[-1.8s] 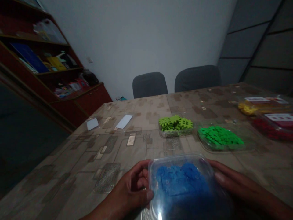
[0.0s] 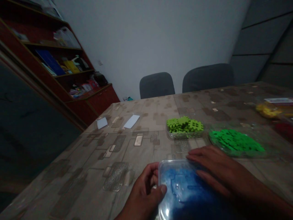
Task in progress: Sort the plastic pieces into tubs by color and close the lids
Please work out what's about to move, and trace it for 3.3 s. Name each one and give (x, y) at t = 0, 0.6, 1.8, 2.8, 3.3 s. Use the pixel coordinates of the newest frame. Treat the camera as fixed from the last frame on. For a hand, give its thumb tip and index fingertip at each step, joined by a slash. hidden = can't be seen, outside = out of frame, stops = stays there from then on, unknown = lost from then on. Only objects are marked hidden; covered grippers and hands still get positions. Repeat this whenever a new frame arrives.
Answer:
clear lidded tub of blue pieces: (192, 189) (191, 188) (195, 192) (204, 195) (205, 197)
left hand: (167, 187)/(167, 171) (164, 185)/(164, 172) (166, 206)/(165, 167) (181, 208)/(184, 172) (181, 215)/(184, 178)
right hand: (198, 171)/(186, 162) (168, 162)/(169, 164) (176, 175)/(165, 175) (229, 185)/(215, 172) (236, 181)/(216, 173)

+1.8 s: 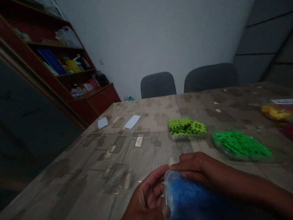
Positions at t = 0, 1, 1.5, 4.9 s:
clear lidded tub of blue pieces: (199, 199) (208, 201) (209, 203) hidden
left hand: (168, 214)/(167, 170) (184, 215)/(187, 177) outside/(187, 182) unknown
right hand: (179, 179)/(166, 179) (234, 190)/(219, 176) (242, 187)/(220, 177) unknown

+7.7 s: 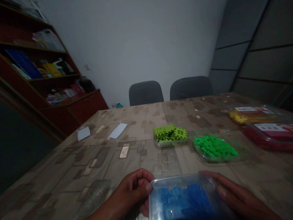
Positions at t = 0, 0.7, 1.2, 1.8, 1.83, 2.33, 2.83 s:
clear lidded tub of blue pieces: (185, 200) (186, 203) (188, 207) (173, 188) stops
left hand: (154, 182)/(154, 186) (155, 176)/(154, 184) (154, 180)/(154, 183) (149, 164)/(149, 165) (149, 163)/(149, 164) stops

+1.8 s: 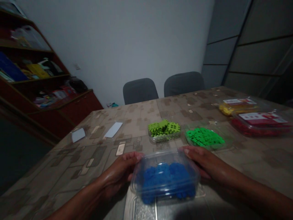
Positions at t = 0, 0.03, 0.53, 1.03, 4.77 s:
left hand: (144, 158)/(144, 159) (144, 158)/(144, 159) (143, 159)/(143, 158) (143, 158)/(142, 160) (95, 143)/(93, 141)
right hand: (180, 149)/(183, 160) (180, 148)/(183, 161) (185, 152)/(178, 149) (185, 153)/(179, 149) (191, 165)/(182, 156)

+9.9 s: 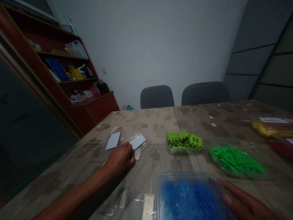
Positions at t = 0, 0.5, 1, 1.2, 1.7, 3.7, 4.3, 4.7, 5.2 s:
clear lidded tub of blue pieces: hidden hidden (196, 203) (200, 204) (208, 206) outside outside hidden hidden
left hand: (131, 156)/(132, 156) (131, 158)/(133, 155) (162, 183)/(161, 186) (164, 184)/(162, 185) (169, 178)/(166, 185) outside outside (210, 166)/(204, 162) (219, 173)/(212, 160)

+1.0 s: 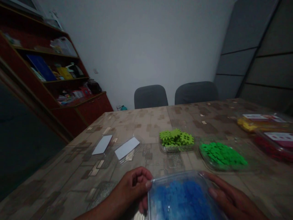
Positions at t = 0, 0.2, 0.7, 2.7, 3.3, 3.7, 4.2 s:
clear lidded tub of blue pieces: (183, 199) (187, 199) (194, 200) outside outside outside outside
left hand: (154, 181)/(153, 185) (155, 183)/(154, 184) (160, 176)/(157, 184) outside outside (198, 162)/(193, 158) (207, 167)/(201, 156)
right hand: (209, 185)/(197, 174) (213, 184)/(201, 174) (216, 181)/(204, 171) unknown

